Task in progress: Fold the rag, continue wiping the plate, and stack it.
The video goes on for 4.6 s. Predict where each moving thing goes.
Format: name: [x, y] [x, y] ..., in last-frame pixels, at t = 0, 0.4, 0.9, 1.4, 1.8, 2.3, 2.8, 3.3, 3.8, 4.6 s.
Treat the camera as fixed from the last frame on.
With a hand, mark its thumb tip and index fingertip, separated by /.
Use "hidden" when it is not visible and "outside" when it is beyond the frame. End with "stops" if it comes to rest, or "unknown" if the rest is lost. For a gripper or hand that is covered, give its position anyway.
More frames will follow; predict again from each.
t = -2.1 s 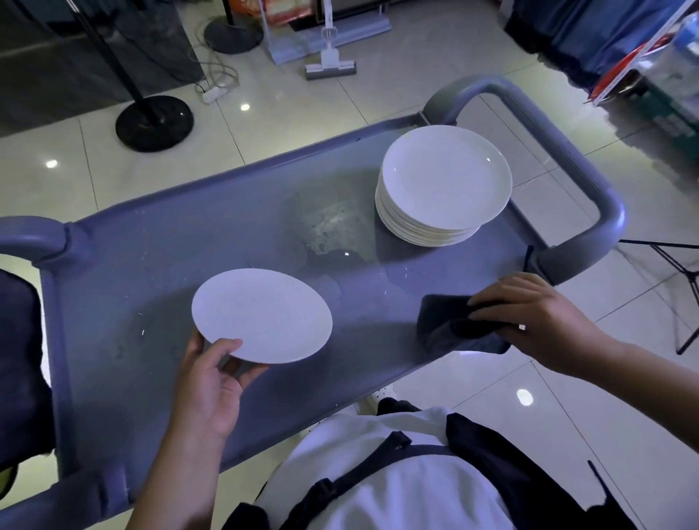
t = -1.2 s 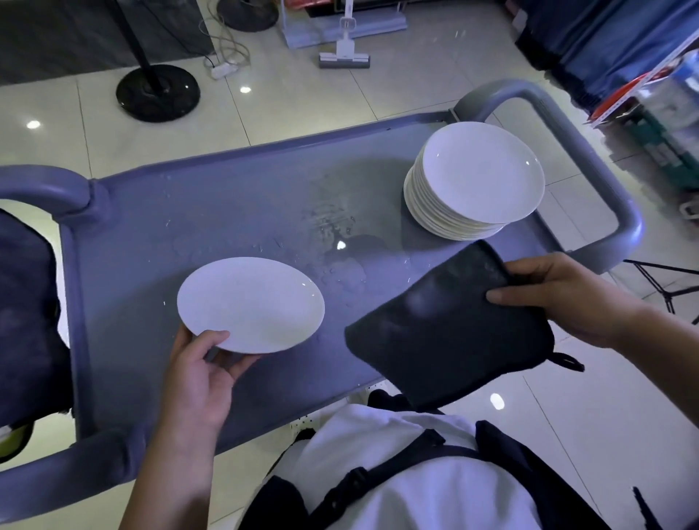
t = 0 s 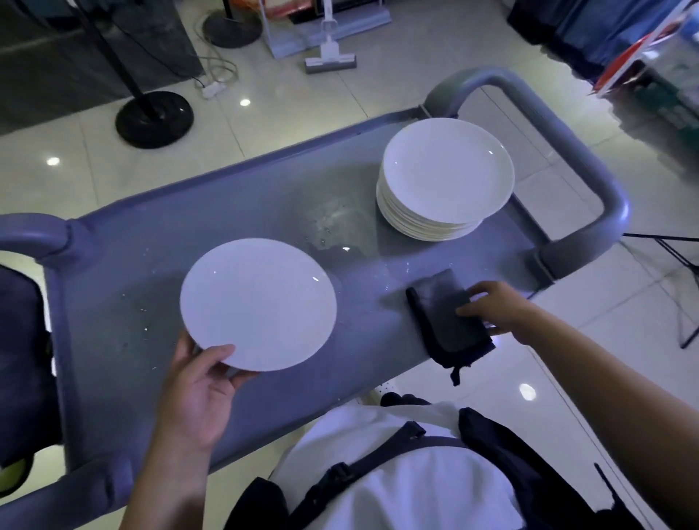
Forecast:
white round plate: [258, 304] [278, 278] [224, 237] [159, 288] [194, 284] [199, 128] [296, 176] [364, 125] [206, 94] [353, 180]
dark gray rag: [449, 320] [428, 267] [193, 161] [159, 316] [238, 340] [389, 69] [231, 24] [361, 82] [427, 210] hidden
left hand: [232, 349]/[217, 307] [252, 337]/[237, 282] [223, 291]/[176, 189] [71, 329]/[157, 288] [188, 355]/[153, 280] [162, 229]/[118, 127] [273, 263]/[233, 152] [322, 280]/[274, 86] [203, 318]/[26, 127] [281, 373]/[151, 183]
right hand: [458, 314]/[463, 303] [431, 258]/[430, 246] [189, 177]/[172, 130] [205, 359]/[156, 354] [286, 381]/[250, 378] [412, 71]/[411, 22] [168, 113]/outside [352, 224]/[223, 115] [427, 254]/[357, 208] unknown

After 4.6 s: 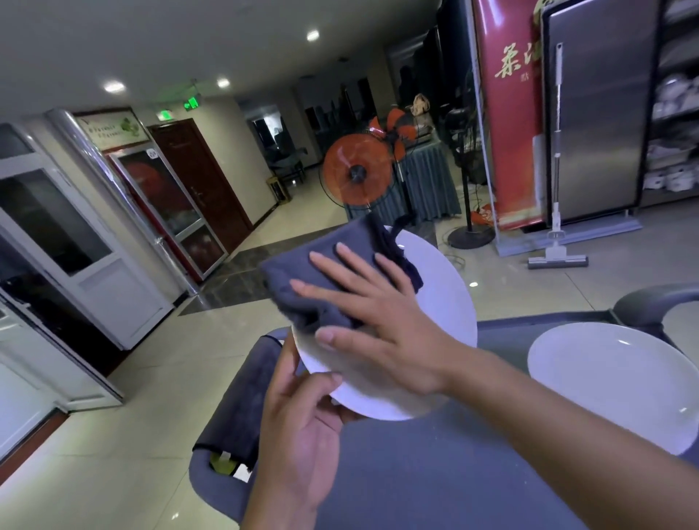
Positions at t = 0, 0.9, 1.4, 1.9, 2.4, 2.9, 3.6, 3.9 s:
white round plate: [388, 326] [341, 349] [369, 376] [408, 399] [392, 360] [418, 376] [385, 375] [415, 380]
dark gray rag: [339, 276] [478, 464] [395, 391] [457, 405] [491, 380] [446, 291] [380, 357] [412, 377]
left hand: [342, 379]/[333, 313] [333, 387]/[302, 338] [358, 403]/[338, 360] [383, 373]/[390, 355] [366, 398]/[366, 359] [418, 433]/[415, 384] [414, 426]/[407, 359] [381, 387]/[419, 369]
right hand: [320, 325]/[297, 277] [464, 380]/[446, 404] [404, 463]/[363, 398] [446, 406]/[435, 380] [476, 364]/[466, 354] [437, 306]/[434, 273] [381, 403]/[359, 360] [429, 439]/[397, 393]

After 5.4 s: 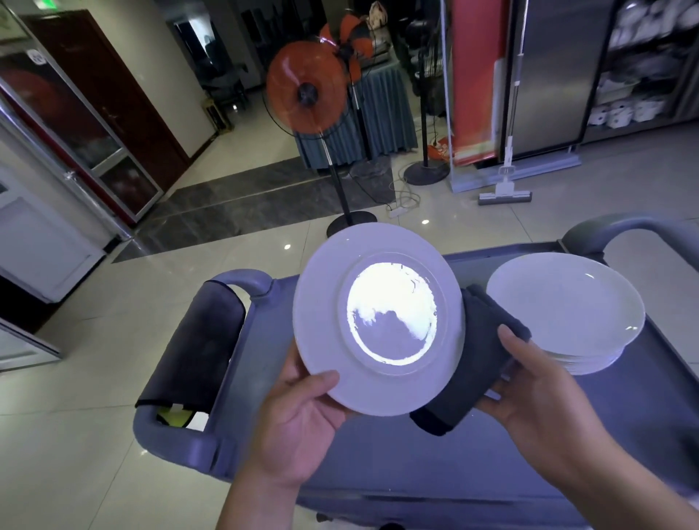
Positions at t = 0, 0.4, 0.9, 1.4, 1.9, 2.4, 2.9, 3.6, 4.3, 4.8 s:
white round plate: [379, 319] [391, 327] [371, 327] [379, 317] [376, 340] [303, 310] [292, 274] [299, 332] [307, 330] [312, 367]
dark gray rag: [475, 358] [468, 299] [436, 277] [417, 336] [398, 246] [389, 275] [335, 377] [293, 337] [384, 416] [332, 376]
left hand: [351, 374]/[343, 316] [374, 392]/[360, 321] [359, 395]/[343, 323] [371, 369]/[367, 318] [346, 392]/[341, 335] [271, 351]/[270, 298] [282, 297]/[278, 266] [280, 331]/[305, 323] [281, 322]/[302, 320] [302, 345]/[316, 353]
right hand: [495, 328]/[471, 319] [429, 369]/[411, 303] [416, 318]/[408, 264] [377, 386]/[364, 320] [388, 270]/[369, 244] [380, 293]/[371, 260] [352, 347]/[342, 335] [270, 366]/[275, 337] [393, 426]/[383, 392] [314, 427]/[318, 368]

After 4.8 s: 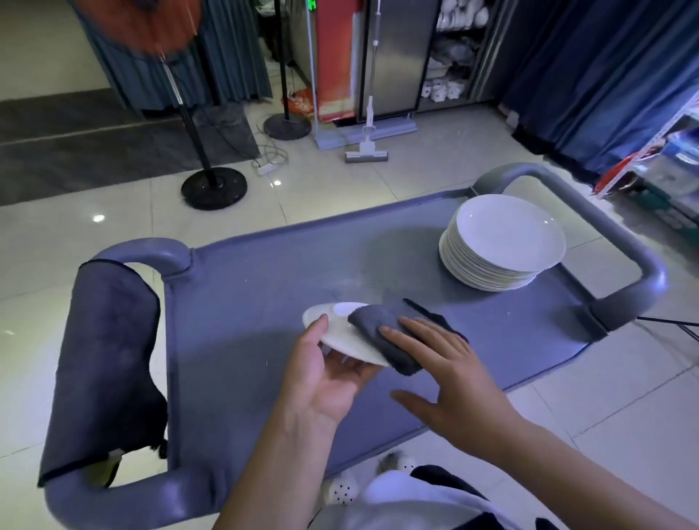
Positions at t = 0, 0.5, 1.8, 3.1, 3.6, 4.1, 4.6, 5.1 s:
white round plate: [358, 333] [365, 323] [342, 324] [337, 312] [356, 329] [393, 314] [516, 278] [527, 223]
dark gray rag: [399, 334] [412, 386] [374, 379] [405, 367] [509, 362] [498, 383] stops
left hand: [337, 313]/[358, 317] [273, 271]/[282, 252] [354, 411]/[301, 334] [323, 347]/[298, 302] [333, 343]/[325, 312] [368, 333]/[363, 302] [489, 291]/[488, 266] [488, 244]/[486, 224]
right hand: [391, 394]/[382, 330] [422, 341]/[412, 319] [421, 400]/[389, 393] [423, 374]/[397, 360] [493, 402]/[481, 365] [502, 356]/[499, 343] [580, 279]/[563, 277] [568, 227]/[577, 200]

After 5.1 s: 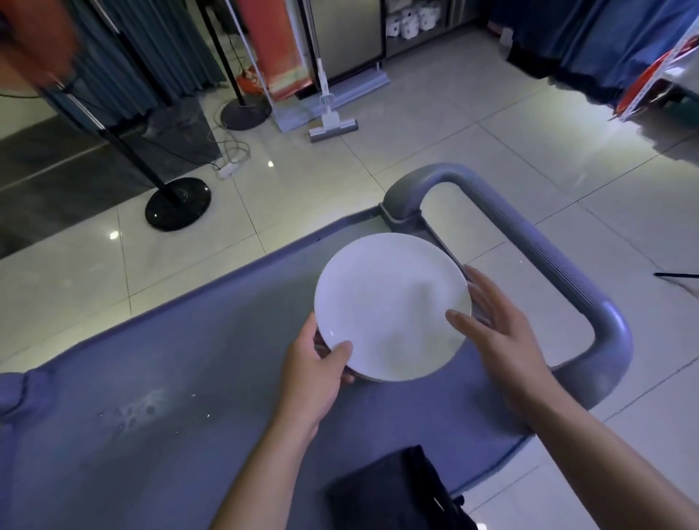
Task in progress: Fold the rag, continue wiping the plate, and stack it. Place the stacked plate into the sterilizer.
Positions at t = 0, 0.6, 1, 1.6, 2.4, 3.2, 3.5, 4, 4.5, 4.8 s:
white round plate: [392, 306] [388, 308] [389, 305] [383, 311] [582, 428] outside outside outside outside outside
left hand: [344, 341]/[340, 310] [330, 329]/[333, 317] [329, 324]/[329, 318] [326, 322]/[326, 322] [483, 395]/[491, 380] outside outside outside outside outside
right hand: [446, 311]/[461, 262] [448, 291]/[454, 274] [455, 295]/[452, 285] [433, 292]/[440, 292] [695, 431]/[659, 420] outside outside outside outside outside

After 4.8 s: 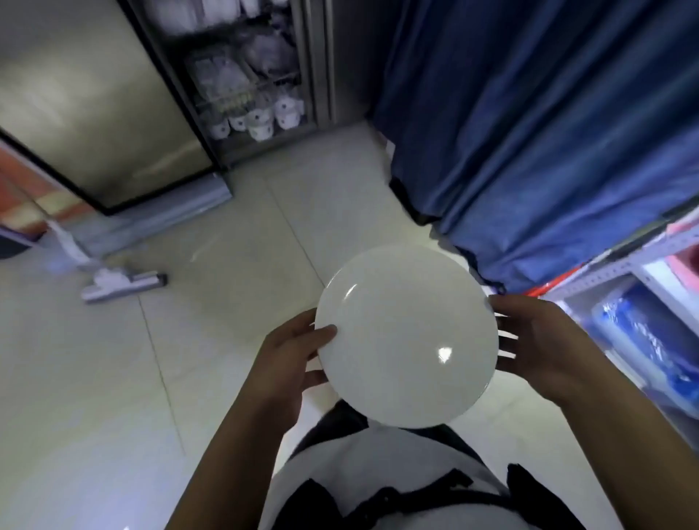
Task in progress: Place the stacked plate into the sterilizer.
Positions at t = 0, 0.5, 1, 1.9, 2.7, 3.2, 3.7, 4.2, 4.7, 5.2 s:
white round plate: [406, 335] [345, 85] outside outside outside outside outside outside hidden hidden
left hand: [331, 328]/[340, 307] [297, 93]/[303, 83] outside outside outside outside outside outside outside [483, 138]/[520, 138]
right hand: [483, 302]/[477, 301] [394, 76]/[391, 87] outside outside outside outside outside outside outside [496, 158]/[524, 179]

